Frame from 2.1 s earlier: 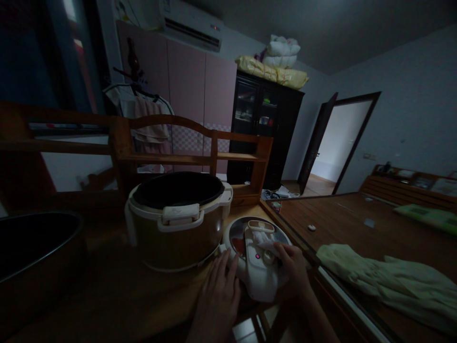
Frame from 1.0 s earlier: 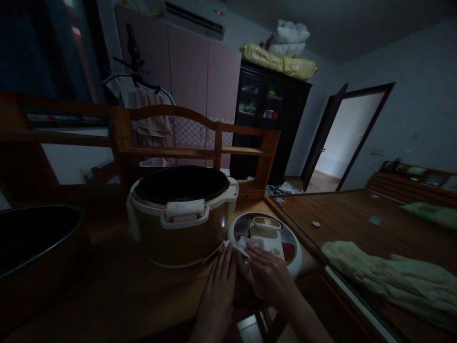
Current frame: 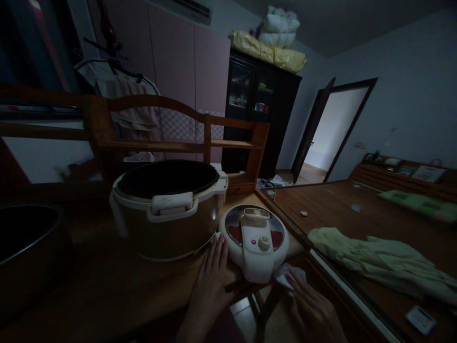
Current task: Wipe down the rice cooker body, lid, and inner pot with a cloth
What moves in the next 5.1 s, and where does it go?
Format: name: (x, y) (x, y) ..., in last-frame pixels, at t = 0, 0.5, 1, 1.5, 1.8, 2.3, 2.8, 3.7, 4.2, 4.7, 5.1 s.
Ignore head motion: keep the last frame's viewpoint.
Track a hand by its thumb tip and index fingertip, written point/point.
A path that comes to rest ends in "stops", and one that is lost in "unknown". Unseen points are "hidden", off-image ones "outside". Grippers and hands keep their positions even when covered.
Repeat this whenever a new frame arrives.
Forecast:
white wiping cloth: (289, 276) (290, 236) (282, 248) (300, 252) (285, 243) (284, 248) (283, 248) (283, 247) (295, 253) (281, 245) (282, 249)
right hand: (296, 303)/(284, 287) (295, 252)/(293, 241) (279, 272)/(278, 254) (300, 271)/(300, 260) (289, 265)/(286, 251) (283, 274)/(279, 261) (286, 272)/(282, 258) (287, 272)/(281, 259) (300, 277)/(296, 262) (287, 266)/(279, 255) (286, 273)/(280, 260)

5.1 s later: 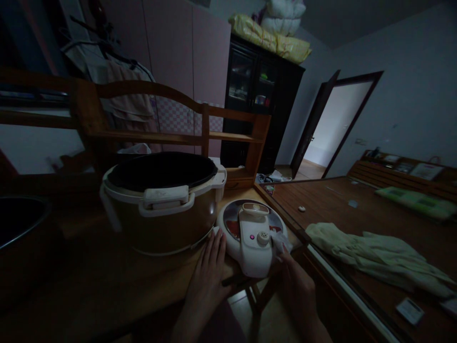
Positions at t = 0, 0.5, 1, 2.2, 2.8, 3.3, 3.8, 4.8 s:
white wiping cloth: (281, 244) (298, 242) (288, 240) (296, 241) (283, 245) (303, 245) (285, 226) (291, 239)
right hand: (285, 267)/(278, 255) (298, 267)/(298, 257) (291, 256)/(290, 241) (288, 247)/(298, 232) (278, 260)/(278, 239) (302, 251)/(293, 246) (284, 235)/(280, 226) unknown

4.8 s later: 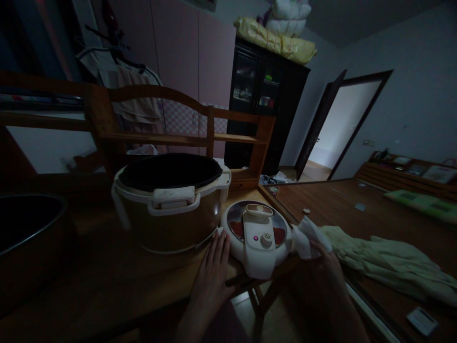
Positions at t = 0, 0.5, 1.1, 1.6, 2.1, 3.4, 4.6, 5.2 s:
white wiping cloth: (295, 241) (298, 248) (306, 252) (310, 253) (314, 257) (279, 258) (327, 237) (289, 229)
left hand: (235, 277)/(231, 237) (236, 277)/(230, 237) (237, 277)/(230, 237) (238, 277)/(231, 237) (248, 274)/(227, 231) (270, 253)/(274, 252) (225, 247)/(235, 246) (218, 256)/(227, 242)

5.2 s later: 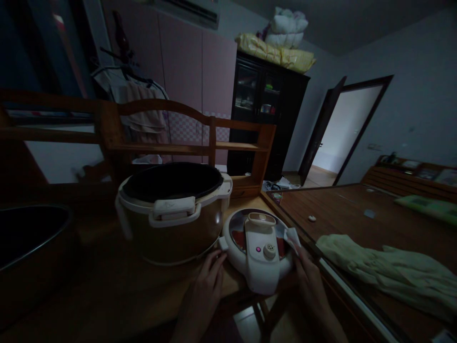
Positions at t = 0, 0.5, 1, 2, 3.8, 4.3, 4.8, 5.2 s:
white wiping cloth: (293, 239) (283, 217) (286, 235) (300, 226) hidden hidden (227, 216) (225, 234)
left hand: (219, 268)/(229, 254) (219, 266)/(227, 255) (221, 266)/(227, 259) (219, 265)/(228, 258) (220, 268)/(227, 262) stops
right hand: (294, 255)/(289, 239) (284, 223)/(277, 225) (293, 249)/(285, 236) (303, 233)/(293, 231) unknown

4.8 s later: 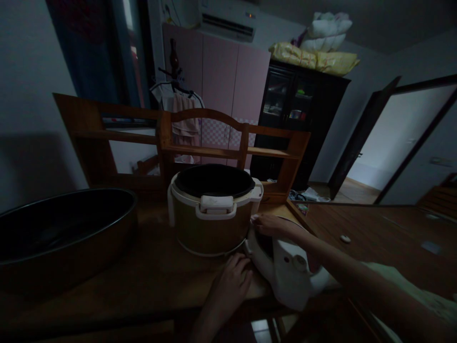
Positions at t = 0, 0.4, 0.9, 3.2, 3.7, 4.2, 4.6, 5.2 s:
white wiping cloth: (254, 220) (253, 236) (262, 256) hidden (334, 192) (300, 225) (307, 242) (305, 252)
right hand: (256, 227)/(255, 228) (260, 254)/(252, 247) (270, 281)/(254, 269) unknown

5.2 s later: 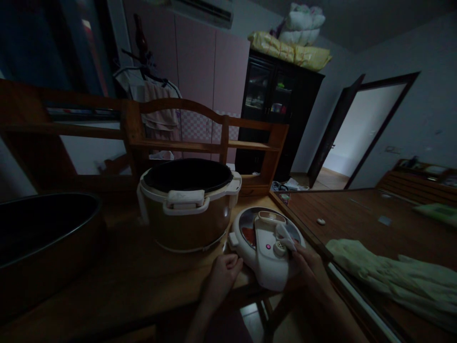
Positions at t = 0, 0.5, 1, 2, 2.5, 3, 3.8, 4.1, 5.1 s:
white wiping cloth: (285, 237) (288, 241) (265, 227) (282, 234) (257, 230) (254, 240) (277, 295) (311, 291) (276, 301)
right hand: (293, 253)/(284, 240) (296, 260)/(286, 245) (274, 245)/(260, 230) (295, 241)/(284, 238) (263, 243)/(254, 229) (256, 261)/(249, 240) (296, 322)/(277, 305) (324, 320)/(314, 296) (292, 333)/(277, 307)

